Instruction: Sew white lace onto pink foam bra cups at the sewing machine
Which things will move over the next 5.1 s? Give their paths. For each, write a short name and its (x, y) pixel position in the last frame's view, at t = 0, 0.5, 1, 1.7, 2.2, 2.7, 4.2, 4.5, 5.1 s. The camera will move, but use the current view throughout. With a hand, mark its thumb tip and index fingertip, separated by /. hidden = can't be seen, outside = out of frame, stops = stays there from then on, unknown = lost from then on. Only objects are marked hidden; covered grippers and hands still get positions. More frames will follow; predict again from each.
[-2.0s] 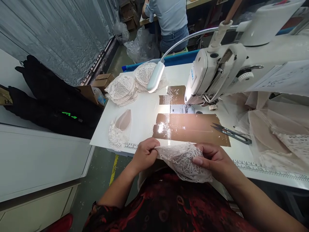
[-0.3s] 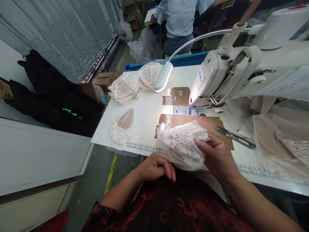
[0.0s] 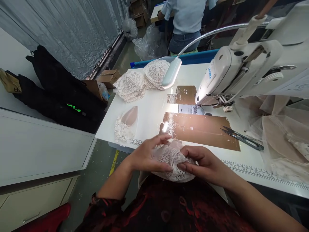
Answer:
pink foam bra cup with white lace: (172, 161) (176, 158) (181, 160) (174, 138) (178, 118) (180, 124) (166, 119) (160, 122) (158, 121)
pink foam bra cup with white lace: (126, 124) (126, 124) (126, 124) (126, 124) (126, 124) (126, 124) (126, 124) (122, 129) (192, 155)
left hand: (171, 170)/(171, 139) (176, 163)/(174, 150) (178, 152)/(178, 153) (171, 123)/(165, 128) (199, 124)/(195, 128) (196, 120)/(197, 118) (163, 115)/(162, 108) (117, 120)/(118, 120) (163, 131)/(163, 122)
right hand: (181, 166)/(180, 165) (178, 152)/(182, 159) (181, 150)/(181, 154) (207, 137)/(203, 137) (209, 120)/(201, 122) (206, 123)/(197, 122) (201, 120)/(194, 117) (198, 123)/(192, 119) (194, 150)/(184, 135)

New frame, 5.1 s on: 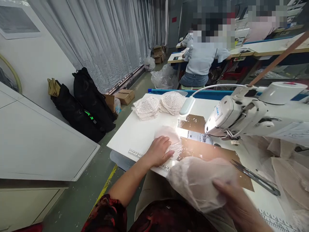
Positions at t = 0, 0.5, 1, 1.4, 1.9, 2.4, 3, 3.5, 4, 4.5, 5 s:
pink foam bra cup with white lace: (169, 142) (149, 138) stops
pink foam bra cup with white lace: (202, 182) (184, 170) (198, 183) (193, 179) (192, 173) (195, 188) (199, 188) (200, 182) (187, 140) (192, 149) (190, 140)
left hand: (175, 152)/(175, 144) (183, 182)/(191, 162) (189, 180)/(195, 155) (181, 171)/(183, 167) (168, 150)/(178, 154) (201, 186)/(195, 177) (204, 178)/(201, 177) (194, 157)/(188, 160) (203, 147)/(201, 152) (209, 151)/(211, 153) (207, 144)/(208, 144)
right hand: (205, 176)/(195, 160) (198, 185)/(196, 185) (196, 180)/(191, 179) (205, 172)/(208, 168) (207, 172)/(210, 181) (200, 175)/(202, 183) (205, 173)/(208, 182) (213, 165)/(210, 169) (221, 151)/(215, 152) (214, 156)/(207, 154) (219, 152)/(207, 144)

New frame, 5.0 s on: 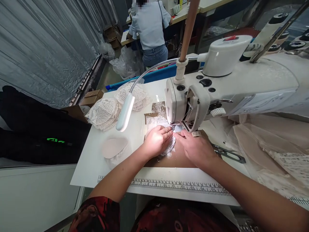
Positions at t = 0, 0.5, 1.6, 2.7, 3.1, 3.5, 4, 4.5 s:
pink foam bra cup with white lace: (160, 135) (159, 133) (166, 165) (174, 163) (174, 158) (168, 155) (165, 146) (163, 148)
left hand: (174, 137)/(176, 134) (168, 134)/(172, 127) (165, 151)/(162, 146) (171, 152)/(174, 144) (172, 147)/(173, 134) (168, 144)/(173, 131) (170, 148)/(171, 144) (167, 147)/(167, 148)
right hand: (187, 139)/(176, 134) (188, 141)/(175, 136) (181, 151)/(172, 150) (184, 147)/(175, 141) (187, 144)/(179, 140) (186, 143)/(179, 141) (187, 144)/(182, 145) (186, 152)/(178, 151)

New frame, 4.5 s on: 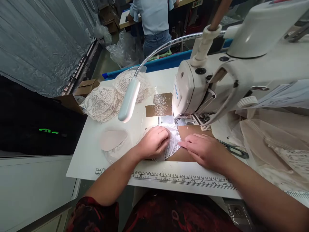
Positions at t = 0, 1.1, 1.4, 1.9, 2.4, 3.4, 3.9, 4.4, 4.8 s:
pink foam bra cup with white lace: (165, 141) (164, 139) (163, 139) (163, 139) (162, 137) (158, 123) (157, 121) (161, 137) (162, 137)
left hand: (170, 140)/(169, 142) (170, 147)/(180, 143) (171, 147)/(180, 141) (169, 146)/(176, 134) (167, 142)/(177, 131) (168, 130)/(175, 126) (167, 126)/(174, 121) (170, 134)/(167, 133) (172, 135)/(176, 129)
right hand: (189, 146)/(180, 145) (194, 144)/(185, 145) (192, 145)/(183, 146) (192, 146)/(184, 147) (191, 143)/(183, 144) (189, 134)/(176, 127) (188, 134)/(176, 129) stops

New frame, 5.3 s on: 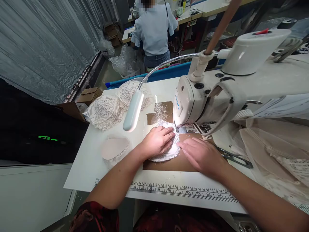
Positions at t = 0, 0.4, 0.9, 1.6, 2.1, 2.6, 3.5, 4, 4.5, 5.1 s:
left hand: (172, 141)/(176, 134) (170, 142)/(175, 136) (154, 128)/(151, 130) (151, 132)/(147, 136) (171, 141)/(170, 136) (170, 142)/(168, 139) (167, 140)/(167, 133) (167, 138)/(166, 129) (166, 138)/(165, 132) (168, 139)/(166, 137)
right hand: (186, 148)/(178, 145) (185, 150)/(179, 148) (181, 154)/(175, 151) (180, 156)/(174, 152) (180, 156)/(174, 153) (186, 148)/(181, 146) (189, 145)/(182, 143) (186, 145)/(179, 141) (188, 144)/(179, 140) (192, 141)/(182, 139)

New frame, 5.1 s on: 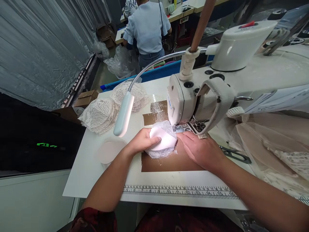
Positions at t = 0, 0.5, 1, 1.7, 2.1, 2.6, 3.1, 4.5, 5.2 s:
pink foam bra cup with white lace: (162, 139) (161, 137) (161, 136) (159, 133) stops
left hand: (164, 140)/(163, 137) (163, 137)/(162, 133) (158, 135)/(156, 129) (173, 141)/(176, 136) (171, 138)/(175, 133) (173, 143)/(174, 135) (171, 144)/(175, 138) (169, 141)/(170, 142) (173, 149)/(171, 145)
right hand: (189, 140)/(179, 138) (188, 140)/(178, 137) (185, 143)/(176, 141) (185, 143)/(177, 139) (185, 139)/(175, 135) (188, 141)/(177, 134) (185, 141)/(176, 137) (176, 143)/(174, 140) (177, 144)/(174, 145)

